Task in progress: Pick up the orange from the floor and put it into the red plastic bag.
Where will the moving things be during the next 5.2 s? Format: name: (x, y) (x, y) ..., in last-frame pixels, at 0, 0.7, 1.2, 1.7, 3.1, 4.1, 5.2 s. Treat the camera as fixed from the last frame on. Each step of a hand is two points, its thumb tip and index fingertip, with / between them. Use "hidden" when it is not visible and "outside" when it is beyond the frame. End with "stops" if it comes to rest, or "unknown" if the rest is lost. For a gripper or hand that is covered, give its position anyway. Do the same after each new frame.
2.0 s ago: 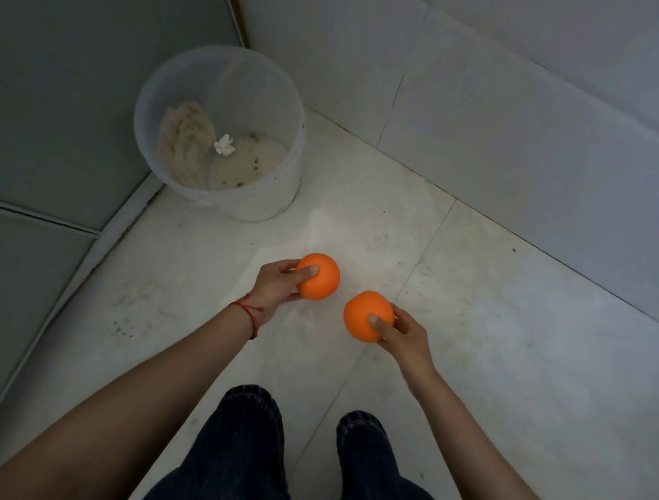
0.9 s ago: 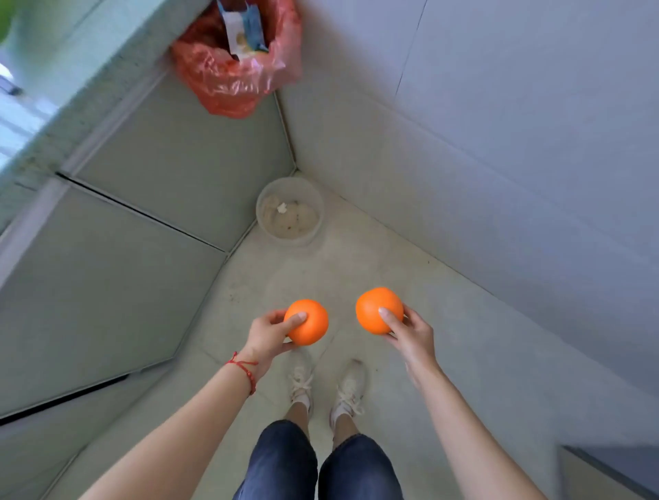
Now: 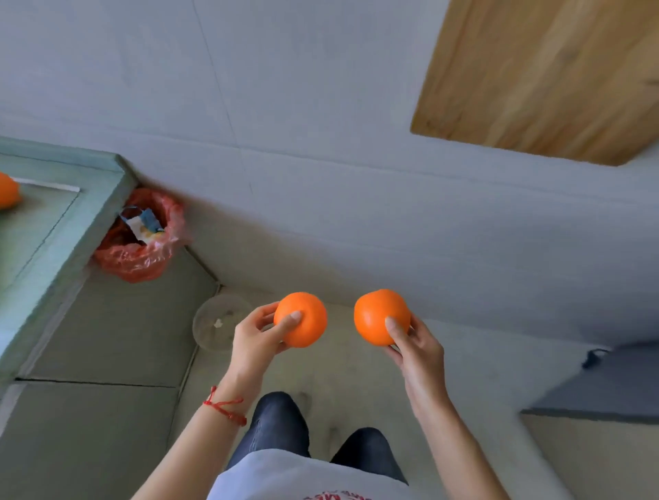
orange: (301, 320) (383, 341) outside outside hidden hidden hidden
orange: (382, 316) (436, 434) outside outside hidden hidden hidden
left hand: (295, 313)/(287, 303) (386, 331)/(385, 315) outside outside unknown
right hand: (386, 318)/(392, 307) (438, 441)/(455, 441) outside outside unknown

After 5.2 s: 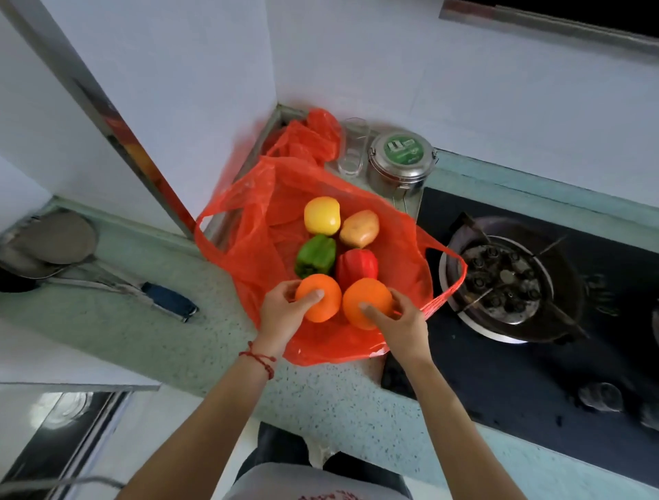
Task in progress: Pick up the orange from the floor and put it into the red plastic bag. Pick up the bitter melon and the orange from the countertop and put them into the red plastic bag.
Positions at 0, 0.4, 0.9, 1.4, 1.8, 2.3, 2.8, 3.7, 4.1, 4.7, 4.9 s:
left hand: (326, 289)/(308, 283) (326, 285)/(310, 279) (324, 286)/(307, 274) (329, 305)/(314, 277) (353, 314)/(344, 280) (385, 395)/(402, 358) outside outside outside unknown
right hand: (362, 302)/(385, 283) (357, 294)/(385, 278) (357, 297)/(390, 278) (373, 320)/(394, 292) (401, 347)/(433, 331) (431, 487)/outside outside outside unknown

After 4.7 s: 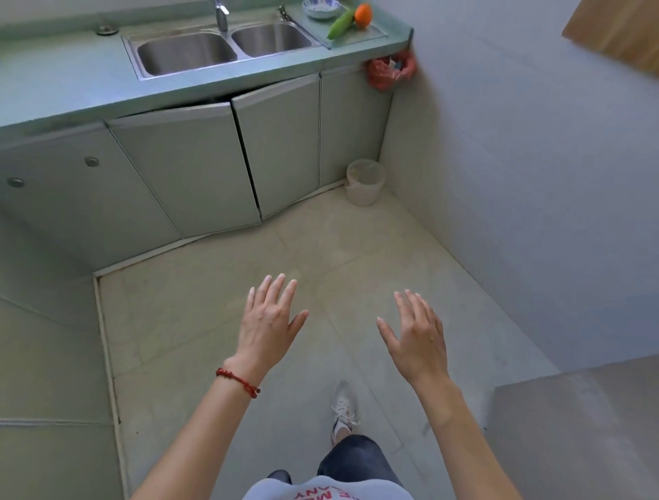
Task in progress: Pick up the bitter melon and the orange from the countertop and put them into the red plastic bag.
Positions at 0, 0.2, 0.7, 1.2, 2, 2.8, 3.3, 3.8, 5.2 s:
orange: (362, 15) (362, 15) (362, 15) (362, 15) (362, 15) (362, 15) (362, 14) (361, 16) (308, 25)
green bitter melon: (341, 25) (341, 25) (341, 25) (341, 25) (341, 25) (341, 25) (341, 23) (338, 20) (293, 39)
left hand: (305, 311)/(289, 294) (330, 245)/(313, 234) (340, 147)/(326, 144) (336, 70)/(324, 72) (352, 20)/(343, 12) (345, 11)/(335, 14) (345, 18)/(339, 24) (342, 14)/(338, 21) (295, 33)/(289, 37)
right hand: (380, 317)/(398, 298) (400, 251)/(413, 240) (391, 157)/(403, 148) (382, 79)/(393, 73) (381, 27)/(388, 20) (369, 4)/(374, 10) (362, 4)/(369, 14) (358, 6)/(367, 15) (310, 15)/(305, 18)

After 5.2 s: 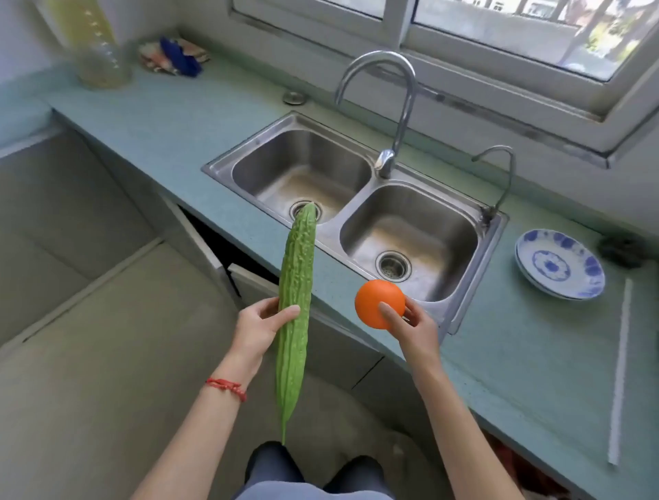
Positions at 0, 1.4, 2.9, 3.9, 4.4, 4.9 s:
orange: (380, 304) outside outside outside outside outside
green bitter melon: (295, 309) outside outside hidden hidden outside
left hand: (299, 308)/(294, 298) outside outside unknown
right hand: (376, 304)/(393, 289) outside outside outside outside outside

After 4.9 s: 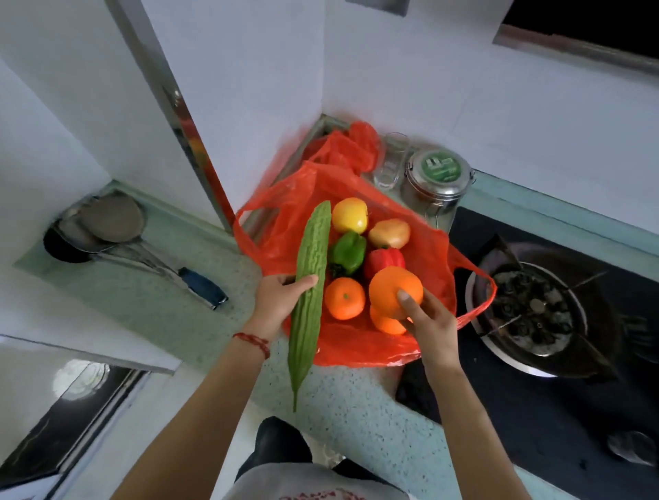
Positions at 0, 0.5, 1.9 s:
orange: (395, 293) (401, 273) (369, 267)
green bitter melon: (309, 292) (311, 264) (311, 260)
left hand: (316, 276)/(313, 288) (322, 248)/(311, 262) (300, 261)/(297, 256)
right hand: (397, 291)/(405, 283) (401, 272)/(412, 265) (360, 262)/(393, 257)

